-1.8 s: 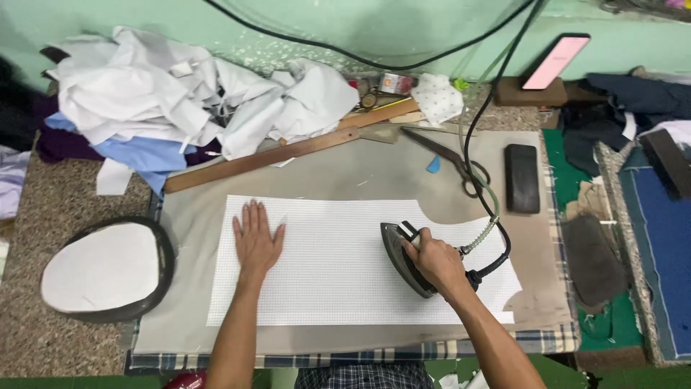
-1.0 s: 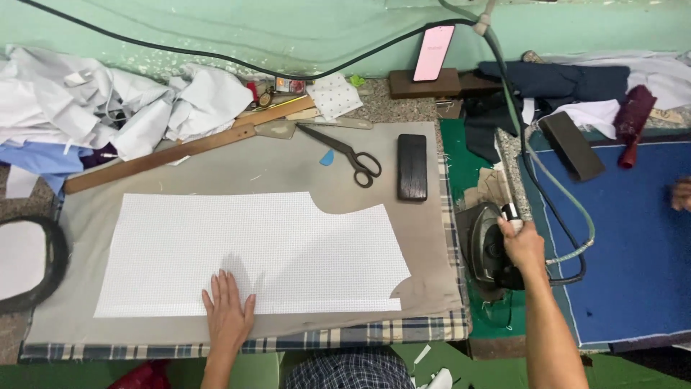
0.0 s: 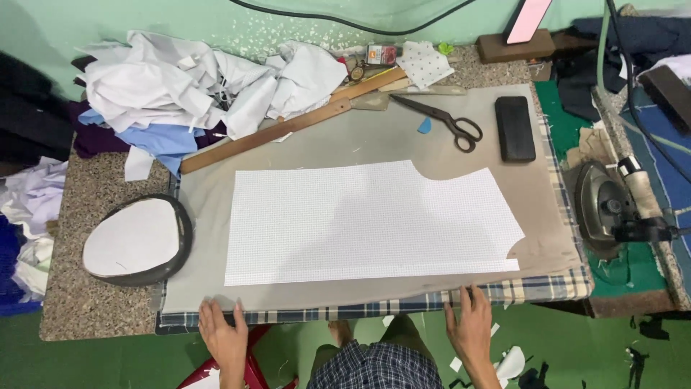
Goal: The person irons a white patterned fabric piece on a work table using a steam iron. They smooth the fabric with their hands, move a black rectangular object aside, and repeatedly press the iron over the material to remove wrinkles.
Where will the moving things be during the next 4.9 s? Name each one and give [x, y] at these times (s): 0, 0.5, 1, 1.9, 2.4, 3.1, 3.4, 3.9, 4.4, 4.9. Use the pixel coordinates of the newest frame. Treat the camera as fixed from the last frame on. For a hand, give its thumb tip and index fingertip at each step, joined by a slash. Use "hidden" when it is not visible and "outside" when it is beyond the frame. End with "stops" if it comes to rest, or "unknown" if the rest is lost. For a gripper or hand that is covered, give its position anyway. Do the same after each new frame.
white patterned shirt panel: [367, 227] [376, 222] [402, 221] [349, 236] outside outside outside outside hidden hidden
left hand: [238, 305]/[214, 297] [255, 260]/[251, 262] [376, 251]/[373, 253] [202, 310]/[217, 318] outside outside outside outside outside [346, 223]/[340, 200]

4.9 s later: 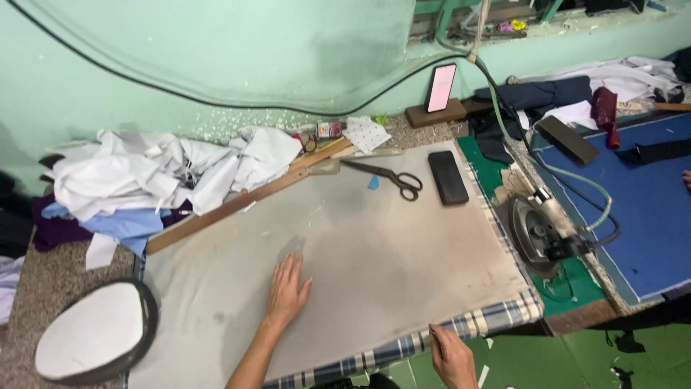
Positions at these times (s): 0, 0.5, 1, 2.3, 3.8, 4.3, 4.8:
white shirt panel with blue writing: [216, 173] [216, 173] [216, 173] [216, 173] [211, 194] [326, 257] [339, 260]
large black tailor's scissors: [389, 175] [389, 175] [381, 157] stops
blue tailor's chalk: [374, 183] [374, 183] [374, 183] [362, 133] stops
left hand: [309, 278]/[301, 257] [294, 245]/[280, 227] [293, 243]/[280, 224] [293, 239]/[281, 223] [277, 249]/[261, 232] [308, 273]/[301, 247] [307, 294]/[290, 272]
right hand: [432, 335]/[430, 325] [415, 213]/[406, 197] [401, 166]/[396, 152] [356, 140]/[365, 131] [236, 215]/[250, 210] [416, 291]/[427, 271] [409, 250]/[408, 253]

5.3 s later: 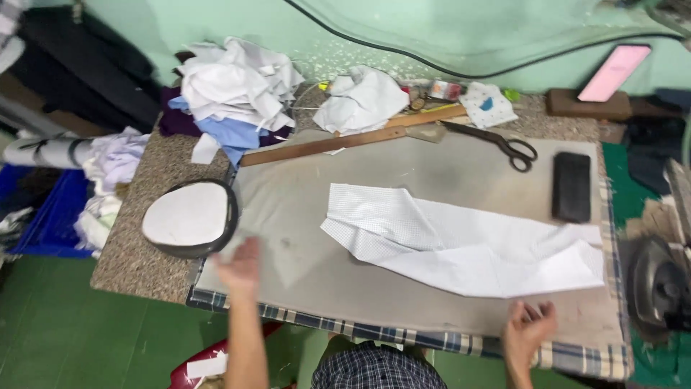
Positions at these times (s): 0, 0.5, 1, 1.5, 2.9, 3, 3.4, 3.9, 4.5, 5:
white shirt panel with blue writing: [459, 246] [451, 246] [441, 272] [405, 339] [423, 238] [419, 210] [402, 243] [390, 274] [419, 284] [371, 282]
left hand: [218, 251]/[237, 239] [334, 243]/[335, 219] [451, 353]/[448, 355] [399, 305]/[450, 302] [320, 188]/[320, 192] [293, 168]/[296, 172] [275, 259]/[281, 252] [290, 301]/[291, 275] [310, 299]/[297, 275] [267, 302]/[249, 281]
right hand: [521, 304]/[546, 304] [546, 340]/[564, 342] [471, 289]/[485, 290] [430, 377]/[422, 373] [559, 259]/[551, 245] [570, 244]/[563, 230] [508, 290]/[502, 279] [489, 341]/[504, 308] [502, 336]/[518, 311] [462, 331]/[474, 303]

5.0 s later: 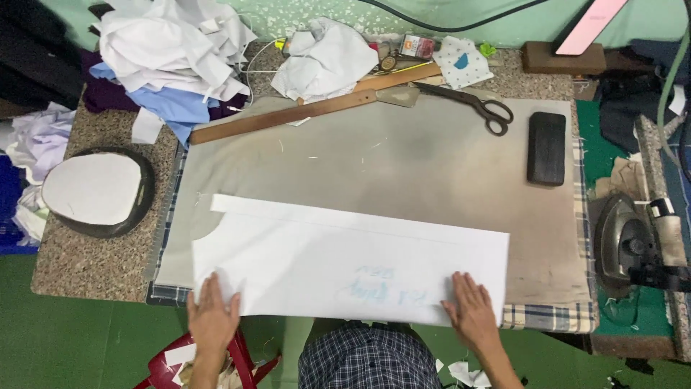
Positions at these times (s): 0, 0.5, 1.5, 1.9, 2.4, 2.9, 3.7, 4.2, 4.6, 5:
steam iron: [628, 243] [628, 243] [628, 243] [628, 243] [628, 243] [632, 243] [622, 228] [404, 253] [315, 269] [311, 269]
white shirt panel with blue writing: [351, 263] [325, 271] [351, 278] [333, 272] stops
black rectangular block: [546, 148] [546, 148] [546, 148] [546, 148] [546, 148] [543, 153] [509, 271] [491, 285] [426, 274] [430, 269]
left hand: [240, 295]/[217, 274] [305, 291]/[290, 263] [317, 288]/[304, 259] [321, 286]/[311, 256] [433, 237]/[427, 211] [577, 216]/[572, 185] [525, 311]/[514, 279] [489, 328]/[492, 308] [424, 298]/[419, 282] [433, 299]/[418, 276]
right hand: [445, 304]/[455, 275] [429, 306]/[440, 278] [412, 292]/[419, 266] [431, 291]/[436, 268] [566, 281]/[580, 263] [680, 272]/outside [637, 228]/[646, 229] [388, 271]/[399, 248] [277, 293]/[290, 269] [273, 290]/[281, 270]

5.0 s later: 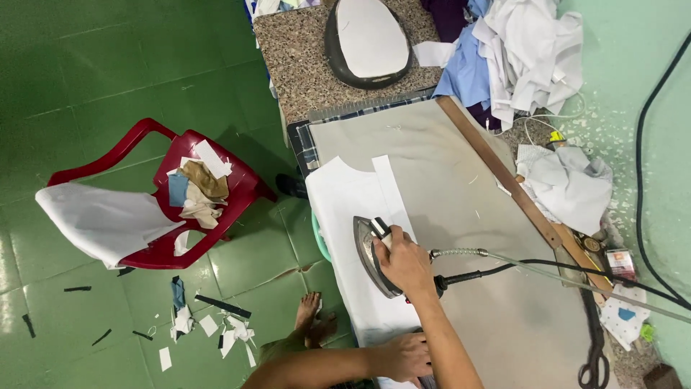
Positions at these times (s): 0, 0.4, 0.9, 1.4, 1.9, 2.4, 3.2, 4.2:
steam iron: [380, 255] [385, 252] [387, 189] [388, 170] [405, 252] [416, 272] [419, 274] outside
black rectangular block: [423, 367] [417, 360] [426, 366] [435, 372] [435, 372] [435, 372] outside [446, 359]
left hand: outside/[438, 369] [419, 375]/[420, 372] [357, 195]/[351, 161] [357, 193]/[354, 157] [387, 213]/[400, 182] [387, 217]/[401, 194] outside [427, 375]/[456, 374]
right hand: [377, 241]/[392, 237] [383, 233]/[401, 240] [388, 156]/[406, 168] [398, 135]/[413, 150] [434, 232]/[434, 250] [456, 258]/[452, 274] [444, 263]/[446, 275] outside

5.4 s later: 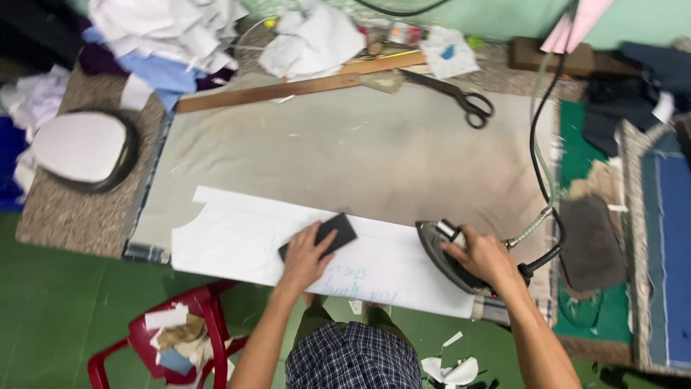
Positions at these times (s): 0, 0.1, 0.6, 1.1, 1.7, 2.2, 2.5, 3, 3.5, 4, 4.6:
steam iron: [453, 255] [427, 254] [263, 232] [196, 205] [258, 233] [274, 235] [240, 232] [183, 197] [224, 206] [387, 236] [513, 215]
black rectangular block: [318, 239] [284, 237] [178, 231] [171, 226] [207, 203] [235, 132] [235, 132] [235, 132] [235, 132] [235, 132] [315, 165]
left hand: [332, 255]/[336, 232] [301, 251]/[299, 226] [189, 234]/[167, 222] [176, 232]/[152, 219] [204, 213]/[191, 192] [191, 209]/[187, 188] [189, 210]/[189, 190] [178, 212]/[163, 187] [213, 219]/[200, 189] [235, 200]/[220, 172] [360, 194]/[341, 167]
right hand: [443, 246]/[458, 235] [415, 250]/[428, 236] [255, 233]/[265, 215] [183, 201]/[204, 187] [252, 237]/[265, 218] [267, 243]/[280, 222] [233, 243]/[244, 222] [169, 194]/[193, 186] [206, 199]/[230, 197] [382, 223]/[402, 232] [510, 196]/[524, 204]

